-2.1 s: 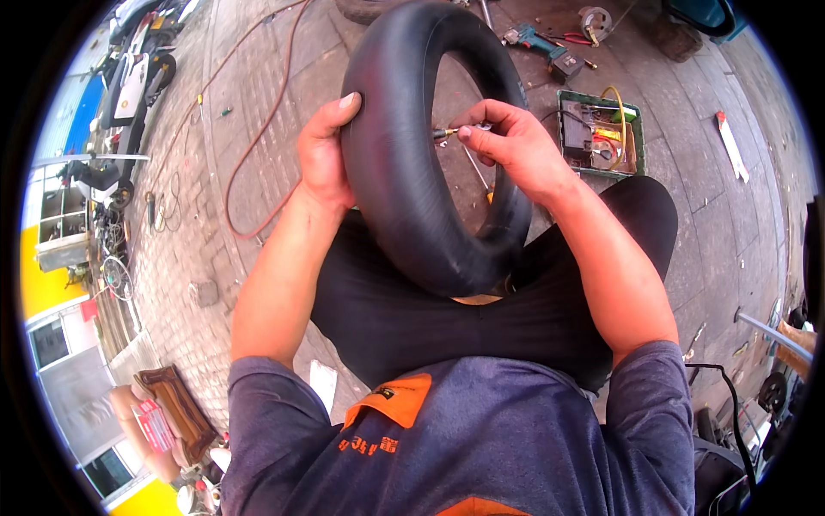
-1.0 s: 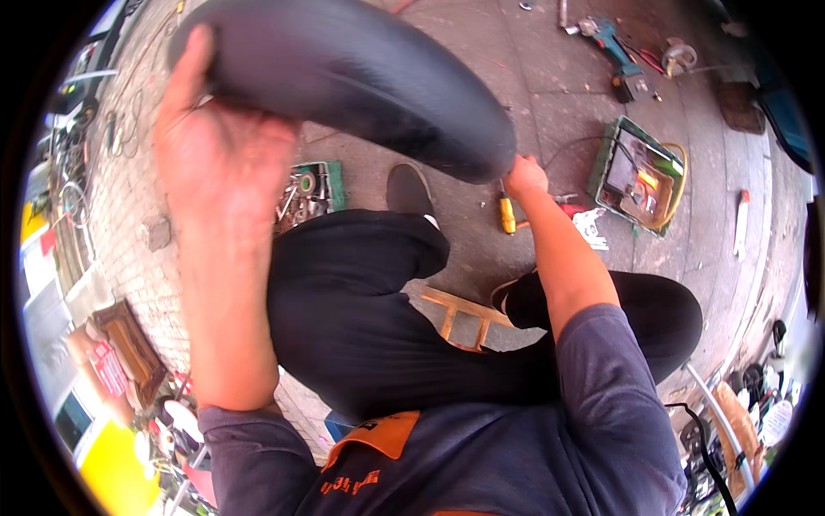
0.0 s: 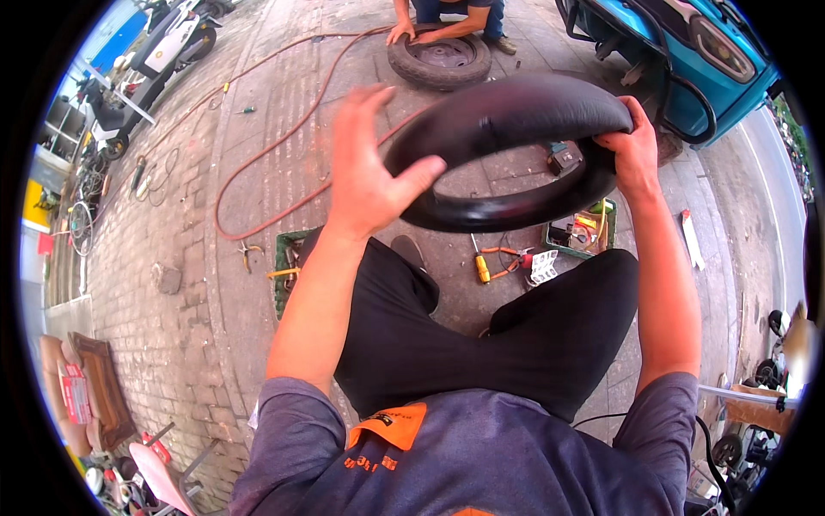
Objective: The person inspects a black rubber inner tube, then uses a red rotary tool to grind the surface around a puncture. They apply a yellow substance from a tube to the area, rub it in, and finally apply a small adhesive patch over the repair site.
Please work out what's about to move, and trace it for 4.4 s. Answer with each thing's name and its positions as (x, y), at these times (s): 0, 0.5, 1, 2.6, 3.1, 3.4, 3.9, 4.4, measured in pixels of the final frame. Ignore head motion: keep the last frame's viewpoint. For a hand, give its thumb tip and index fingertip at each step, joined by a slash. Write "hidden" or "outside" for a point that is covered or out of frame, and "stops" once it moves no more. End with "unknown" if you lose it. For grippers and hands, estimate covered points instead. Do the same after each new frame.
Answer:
black rubber inner tube: (509, 148) (463, 188) (459, 222) (486, 216) (499, 221) (490, 211) (499, 220) (486, 212)
left hand: (437, 155)/(393, 97) (443, 157)/(442, 148) (441, 142)/(433, 178) (424, 184)/(437, 166) (468, 184)/(475, 167) (492, 201)/(490, 164) (469, 216)/(476, 171) (450, 164)/(431, 169)
right hand: (597, 134)/(602, 107) (493, 179)/(475, 178) (445, 267)/(446, 236) (481, 208)/(472, 193) (491, 213)/(484, 186) (476, 208)/(480, 185) (518, 183)/(498, 183) (513, 184)/(497, 196)

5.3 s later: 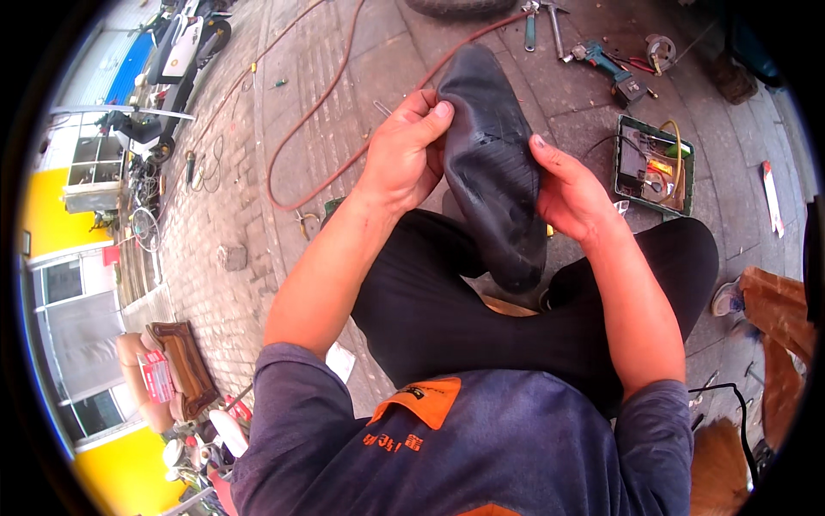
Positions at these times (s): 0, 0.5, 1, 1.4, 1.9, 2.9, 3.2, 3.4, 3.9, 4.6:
black rubber inner tube: (492, 165) (501, 182) (532, 172) (528, 185) (517, 161) (507, 207) (517, 195) (523, 201) (490, 158) (497, 148)
left hand: (444, 103)/(460, 100) (425, 134)/(439, 121) (495, 142)/(495, 117) (495, 130)/(495, 102) (507, 165)/(521, 153) (509, 184)/(520, 175) (505, 174)/(521, 167) (496, 167)/(507, 157) (450, 136)/(449, 125) (440, 112)/(439, 98)
right hand: (532, 132)/(505, 141) (523, 156)/(509, 167) (551, 135)/(534, 146) (528, 168)/(526, 140) (511, 167)/(538, 142) (505, 118)/(513, 115) (532, 94)/(540, 94) (606, 73)/(592, 78) (745, 186)/(734, 186) (601, 235)/(620, 206)

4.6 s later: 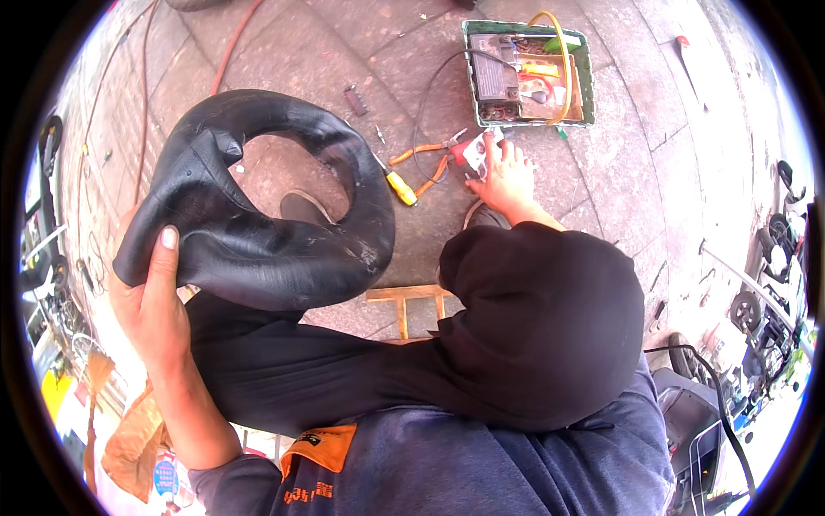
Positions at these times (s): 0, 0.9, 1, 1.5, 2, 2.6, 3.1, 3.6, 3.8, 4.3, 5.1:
black rubber inner tube: (258, 206) (260, 205) (271, 208) (264, 209) (212, 252) (242, 251) (255, 233) (266, 234) (265, 232) (254, 230) (224, 221)
red rotary tool: (460, 152) (467, 152) (462, 152) (461, 159) outside (248, 279) (261, 290) (232, 302) (230, 286) (223, 298) (224, 285)
white patch sheet: (482, 151) (540, 83) stops
left hand: (164, 232)/(159, 202) (159, 247)/(153, 218) (161, 248)/(160, 221) (156, 240)/(159, 213) (153, 241)/(147, 219) (193, 233)/(185, 205) (210, 216)/(215, 198) (218, 214)/(227, 196) (220, 210)/(229, 193) (216, 208)/(230, 191) (196, 207)/(216, 195)
right hand: (476, 178)/(490, 136) (468, 165)/(478, 139) (458, 153)/(469, 140) (451, 166)/(452, 153) outside (253, 289)/(252, 220) (240, 267)/(256, 245) (256, 308)/(208, 225) (256, 294)/(211, 213) (252, 297)/(190, 230) (260, 279)/(187, 223)

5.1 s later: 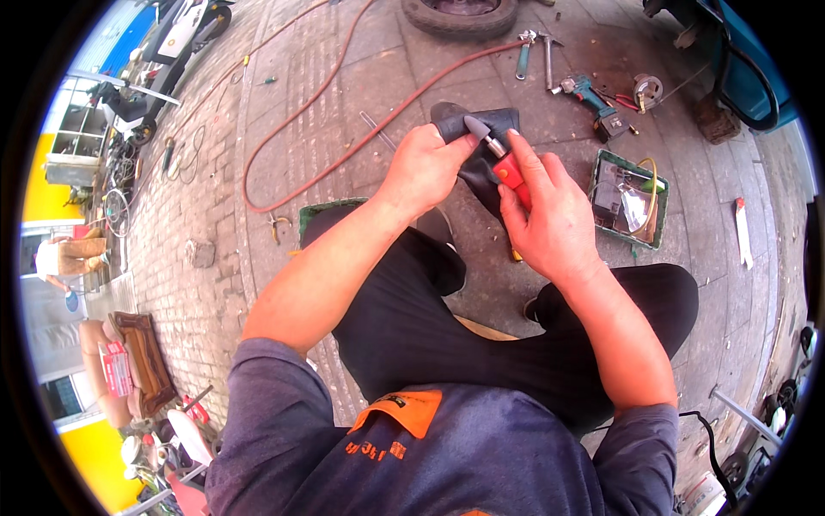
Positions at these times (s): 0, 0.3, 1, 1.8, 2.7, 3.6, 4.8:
black rubber inner tube: (478, 161) (478, 164) (481, 186) stops
red rotary tool: (509, 173) (502, 176) (508, 180) (506, 180) (523, 179) stops
left hand: (473, 140)/(483, 146) (471, 142)/(483, 146) (473, 152)/(479, 146) (475, 154)/(483, 148) (472, 155)/(479, 149) (464, 163)/(478, 157) (474, 155)/(483, 147)
right hand: (508, 193)/(516, 135) (507, 192)/(515, 135) (510, 194)/(519, 140) (505, 197)/(511, 144) (524, 196)/(529, 143) stops

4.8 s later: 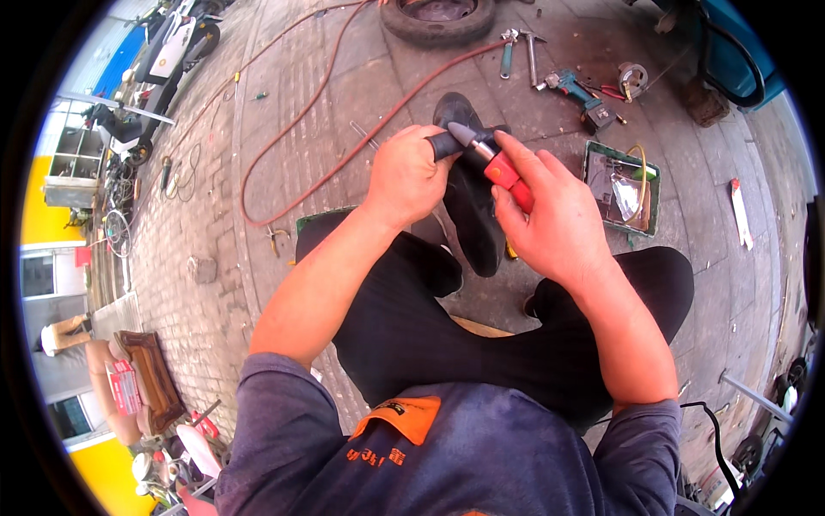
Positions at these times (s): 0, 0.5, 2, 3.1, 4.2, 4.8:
black rubber inner tube: (468, 184) (468, 183) (464, 182) (475, 181) (483, 165) (478, 187)
red rotary tool: (504, 172) (498, 166) (507, 171) (508, 161) (530, 145) (499, 169)
left hand: (456, 153)/(463, 144) (453, 146)/(455, 141) (447, 153)/(459, 147) (457, 151)/(463, 142) (466, 149)/(461, 123) (452, 149)/(465, 141)
right hand: (505, 193)/(505, 141) (499, 188)/(502, 135) (508, 189)/(510, 139) (508, 181)/(514, 132) (508, 154)/(516, 136) (493, 186)/(505, 135)

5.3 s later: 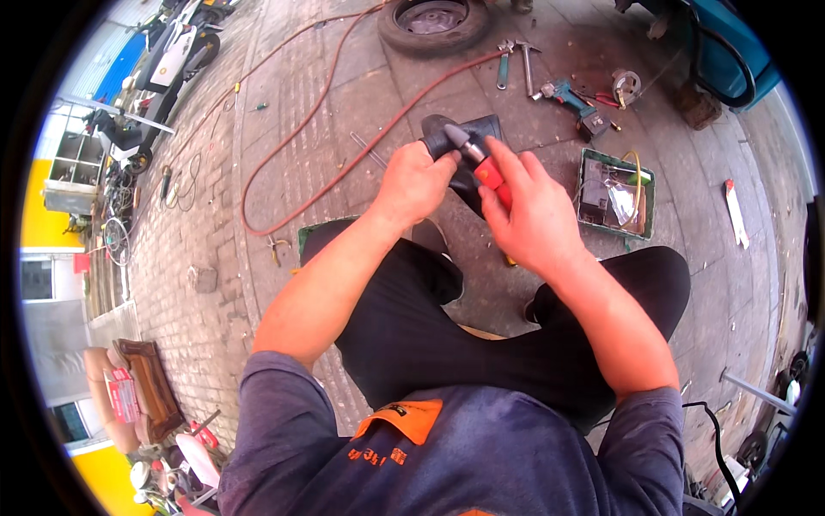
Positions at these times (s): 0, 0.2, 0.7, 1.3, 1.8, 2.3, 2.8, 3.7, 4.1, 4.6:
black rubber inner tube: (465, 168) (464, 163) (467, 153) (468, 158) (466, 173) (470, 189) (474, 184) (467, 151) (469, 158) (474, 184)
red rotary tool: (490, 174) (486, 176) (480, 181) (491, 171) (489, 175) (492, 178) (501, 174) (491, 174) (502, 161) (505, 169)

